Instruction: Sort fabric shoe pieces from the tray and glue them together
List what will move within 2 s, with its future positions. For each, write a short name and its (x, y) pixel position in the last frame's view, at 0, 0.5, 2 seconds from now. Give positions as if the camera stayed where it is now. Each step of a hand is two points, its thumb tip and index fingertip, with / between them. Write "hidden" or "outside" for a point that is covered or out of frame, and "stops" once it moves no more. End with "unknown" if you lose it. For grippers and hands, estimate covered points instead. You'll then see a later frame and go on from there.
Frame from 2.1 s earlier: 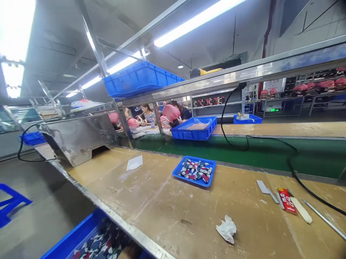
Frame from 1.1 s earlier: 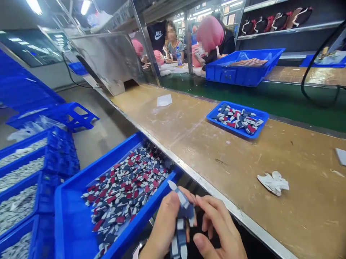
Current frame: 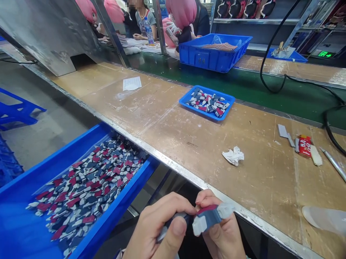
navy, maroon and grey shoe piece: (182, 214) (178, 223) (195, 229)
maroon and grey shoe piece: (211, 217) (214, 213) (217, 224)
right hand: (212, 227)/(201, 208) (215, 223)/(201, 207) (220, 236)/(204, 225)

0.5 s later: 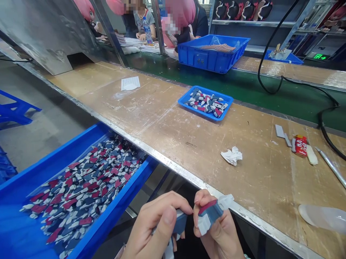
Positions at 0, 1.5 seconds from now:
navy, maroon and grey shoe piece: (177, 222) (194, 229)
maroon and grey shoe piece: (212, 212) (215, 223)
left hand: (177, 201)/(195, 216) (193, 192)/(203, 207)
right hand: (214, 223)/(200, 207) (219, 235)/(203, 225)

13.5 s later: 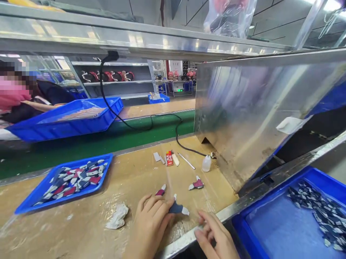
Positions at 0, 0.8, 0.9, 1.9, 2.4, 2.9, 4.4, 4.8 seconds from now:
clear plastic glue bottle: (207, 163) (207, 163) (207, 163) (207, 163) (205, 164) (206, 167) (159, 218) (139, 223)
navy, maroon and grey shoe piece: (177, 208) outside outside hidden hidden (129, 238) (131, 235) (131, 236)
left hand: (171, 211)/(176, 203) outside/(134, 257) outside/(135, 257) unknown

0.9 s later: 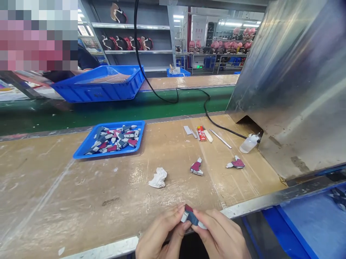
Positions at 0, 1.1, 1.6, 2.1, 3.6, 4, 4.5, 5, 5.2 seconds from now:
clear plastic glue bottle: (249, 144) (249, 144) (246, 142) (250, 144) (211, 185) (195, 185) stops
navy, maroon and grey shoe piece: (191, 217) hidden hidden (171, 195) stops
right hand: (199, 224)/(192, 215) (222, 143)/(218, 144) (240, 152)/(255, 142) (243, 148)/(248, 148) (207, 188)/(212, 181) (191, 188)/(197, 185) (193, 187)/(198, 183) stops

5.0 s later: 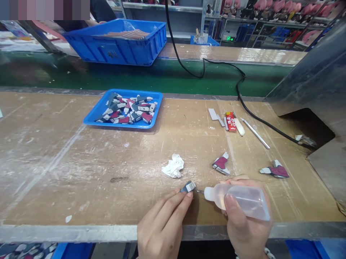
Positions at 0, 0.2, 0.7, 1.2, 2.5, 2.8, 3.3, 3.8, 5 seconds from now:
clear plastic glue bottle: (241, 200) (240, 200) (236, 197) (237, 196) (257, 216) (251, 213) (247, 208) (246, 224) (261, 201)
navy, maroon and grey shoe piece: (188, 188) (189, 188) (189, 190) (190, 191) (200, 198) (200, 196) (196, 194) (198, 194) outside
left hand: (180, 204)/(192, 196) (180, 204)/(193, 197) (181, 209)/(194, 202) (178, 207)/(195, 203) (197, 208)/(197, 205) (196, 204)/(195, 205) (191, 197)/(194, 200) (192, 198)/(195, 201) outside/(209, 256)
right hand: (223, 194)/(231, 188) (223, 194)/(230, 188) (218, 190)/(226, 190) (221, 186)/(229, 190) (233, 203)/(246, 202) (226, 204)/(243, 203) (225, 198)/(236, 200) (220, 210)/(236, 205) (285, 229)/(279, 208)

